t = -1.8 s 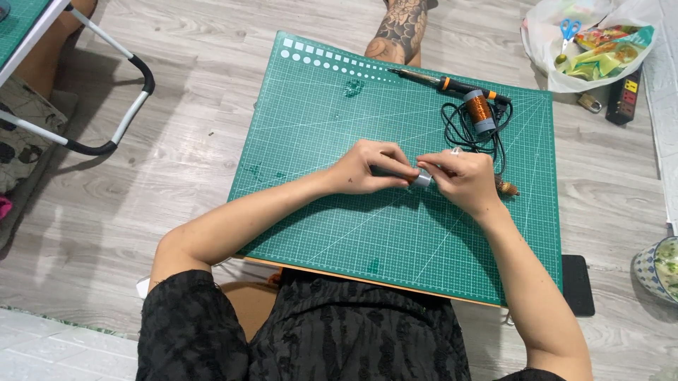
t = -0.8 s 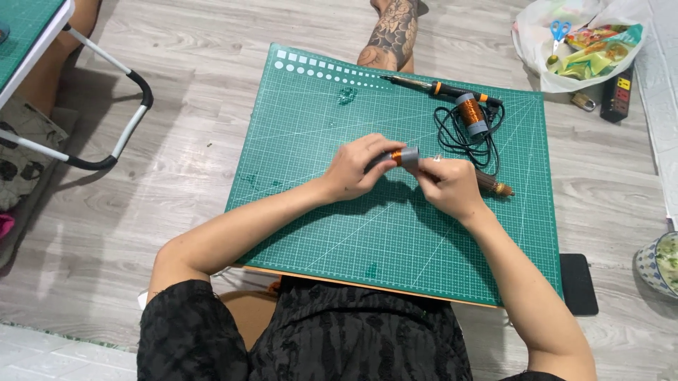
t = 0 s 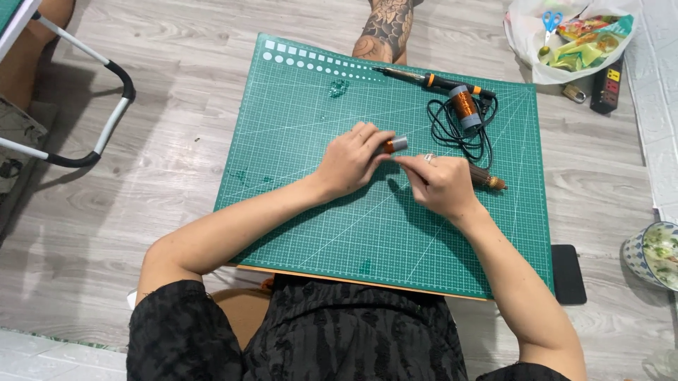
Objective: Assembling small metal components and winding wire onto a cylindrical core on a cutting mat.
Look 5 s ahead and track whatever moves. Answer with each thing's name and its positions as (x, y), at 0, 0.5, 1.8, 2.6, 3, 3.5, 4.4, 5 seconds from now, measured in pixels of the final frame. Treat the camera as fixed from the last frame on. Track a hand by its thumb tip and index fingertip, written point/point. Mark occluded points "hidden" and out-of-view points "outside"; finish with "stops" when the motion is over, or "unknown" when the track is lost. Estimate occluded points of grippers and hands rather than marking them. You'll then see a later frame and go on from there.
grey tube wound with copper wire: (386, 147) (393, 159) (379, 138) (397, 173) (388, 146) (398, 176) (390, 152) (400, 177)
left hand: (391, 154)/(392, 134) (395, 166)/(403, 145) (384, 144)/(385, 124) (397, 176)/(404, 163) (390, 153)/(394, 132) (399, 181)/(411, 166) (393, 158)/(394, 137) (399, 182)/(411, 166)
right hand: (406, 158)/(400, 159) (417, 161)/(404, 158) (398, 167)/(389, 162) (415, 153)/(419, 156) (405, 163)/(402, 160) (414, 162)/(410, 162) (403, 168)/(402, 166) (415, 160)/(409, 159)

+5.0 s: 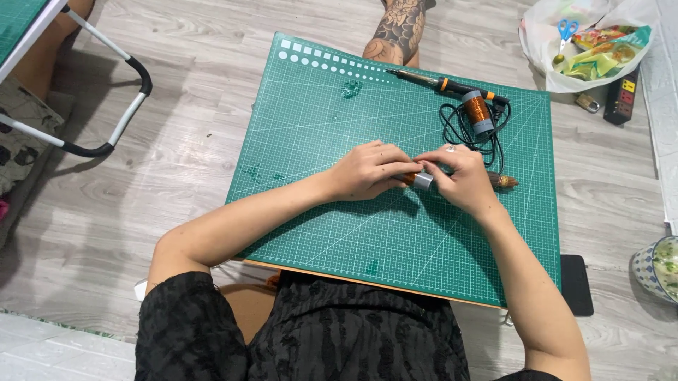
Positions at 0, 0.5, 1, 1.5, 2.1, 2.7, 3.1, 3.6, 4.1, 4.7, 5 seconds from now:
grey tube wound with copper wire: (410, 178) (407, 169) (398, 145) (412, 176) (401, 156) (408, 165) (412, 178) (404, 158) (395, 140) (414, 172) (404, 164)
left hand: (409, 182)/(422, 167) (407, 172)/(413, 156) (403, 152)/(404, 131) (413, 182)/(425, 168) (405, 159)/(411, 140) (410, 170)/(419, 150) (412, 180)/(424, 170) (406, 161)/(416, 145) (398, 145)/(406, 125) (415, 176)/(426, 169) (409, 161)/(412, 157)
right hand: (425, 161)/(420, 159) (421, 162)/(420, 163) (415, 163)/(412, 163) (429, 165)/(422, 163) (416, 168)/(412, 163) (428, 164)/(419, 160) (426, 162)/(428, 161) (416, 168)/(415, 166) (411, 168)/(410, 143) (429, 158)/(424, 153) (422, 164)/(420, 161)

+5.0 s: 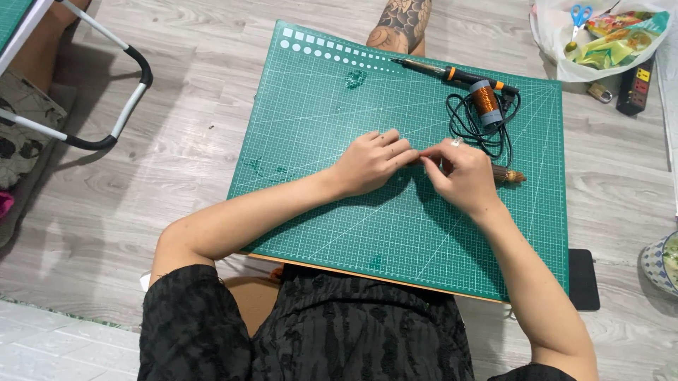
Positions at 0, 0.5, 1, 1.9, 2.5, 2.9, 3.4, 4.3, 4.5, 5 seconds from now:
grey tube wound with copper wire: (408, 159) (408, 151) (417, 175) (406, 148) (409, 162) (404, 142) (417, 175) (403, 143) (405, 142) (418, 173)
left hand: (413, 155)/(416, 151) (410, 156)/(422, 134) (416, 178)/(432, 169) (408, 154)/(419, 131) (411, 168)/(414, 156) (406, 148)/(410, 126) (417, 179)/(428, 165) (407, 149)/(413, 124) (409, 150)/(414, 124) (420, 177)/(437, 161)
right hand: (426, 158)/(424, 156) (419, 165)/(417, 164) (431, 160)/(427, 159) (421, 162)/(414, 161) (429, 159)/(427, 159) (418, 163)/(411, 161) (432, 156)/(428, 154) (422, 163)/(412, 157) (422, 168)/(413, 163) (433, 162)/(426, 159)

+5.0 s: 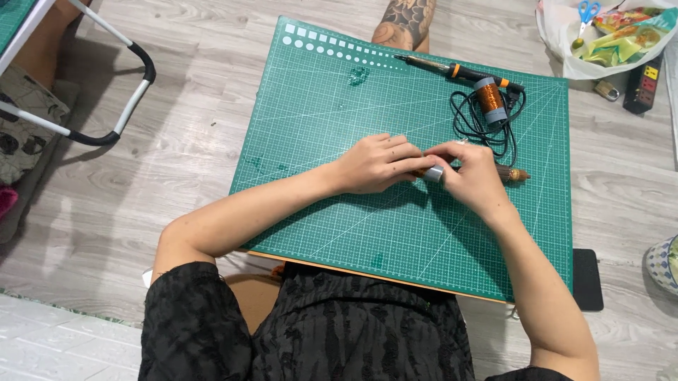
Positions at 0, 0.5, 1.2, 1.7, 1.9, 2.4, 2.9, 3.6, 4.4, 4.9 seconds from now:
grey tube wound with copper wire: (420, 170) (409, 154) (405, 141) (408, 144) (413, 154) (423, 179) (409, 164) (420, 184) (406, 140) (416, 165)
left hand: (421, 174)/(439, 158) (413, 157)/(423, 139) (409, 143)/(414, 130) (409, 147)/(414, 136) (417, 150)/(420, 145) (421, 180)/(435, 180) (410, 163)/(424, 159) (416, 190)/(429, 178) (409, 148)/(412, 126) (414, 171)/(427, 148)
right hand: (434, 159)/(428, 156) (430, 152)/(428, 150) (430, 158)/(422, 148) (435, 149)/(424, 142) (446, 142)/(437, 136) (438, 146)/(429, 142) (429, 158)/(414, 159) (440, 143)/(432, 136) (427, 154)/(419, 154) (425, 159)/(420, 172)

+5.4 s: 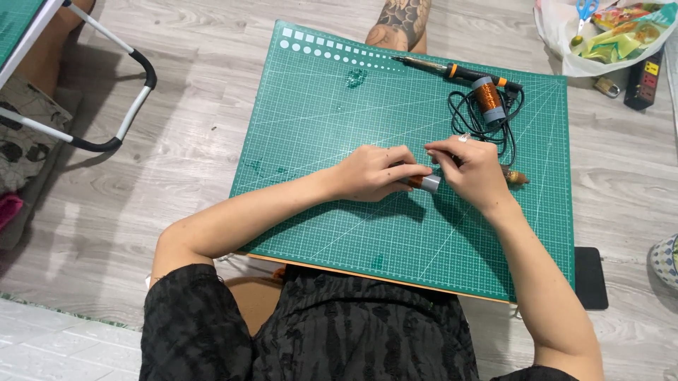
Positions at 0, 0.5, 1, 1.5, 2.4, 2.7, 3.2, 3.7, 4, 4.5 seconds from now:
grey tube wound with copper wire: (415, 180) (416, 187) (409, 160) (408, 151) (419, 172) (414, 165) (406, 148) (410, 154) (416, 170) (407, 142)
left hand: (415, 185)/(428, 170) (414, 189)/(430, 176) (411, 166)/(420, 141) (407, 159)/(416, 135) (418, 179)/(431, 161) (414, 170)/(425, 152) (406, 155)/(416, 133) (415, 161)/(423, 139) (413, 177)/(423, 161) (408, 151)/(413, 130)
right hand: (434, 151)/(428, 150) (434, 153)/(427, 150) (422, 159)/(421, 160) (421, 157)/(419, 160) (428, 154)/(423, 153) (428, 155)/(427, 154) (417, 160)/(414, 160) (427, 155)/(421, 156) (434, 150)/(432, 148) (420, 159)/(416, 160)

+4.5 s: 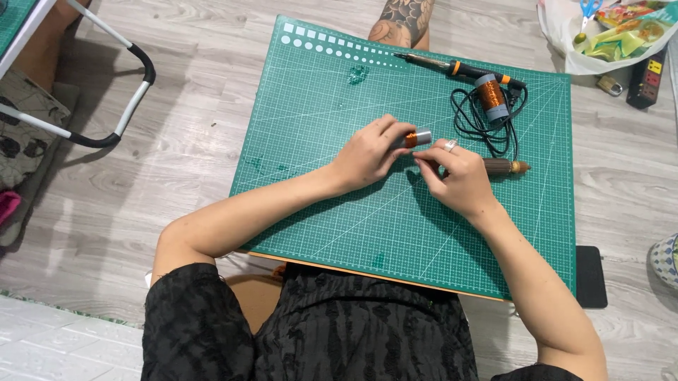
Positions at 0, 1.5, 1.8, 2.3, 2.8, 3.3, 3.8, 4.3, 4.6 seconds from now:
grey tube wound with copper wire: (408, 140) (408, 139) (412, 149) (410, 173) (408, 154) (408, 141) (411, 171) (408, 160) (407, 151)
left hand: (409, 149)/(415, 128) (406, 150)/(400, 133) (409, 159)/(409, 143) (404, 179)/(410, 163) (403, 163)/(405, 146) (404, 152)/(403, 137) (409, 179)/(414, 165) (405, 167)/(408, 148) (404, 160)/(402, 143)

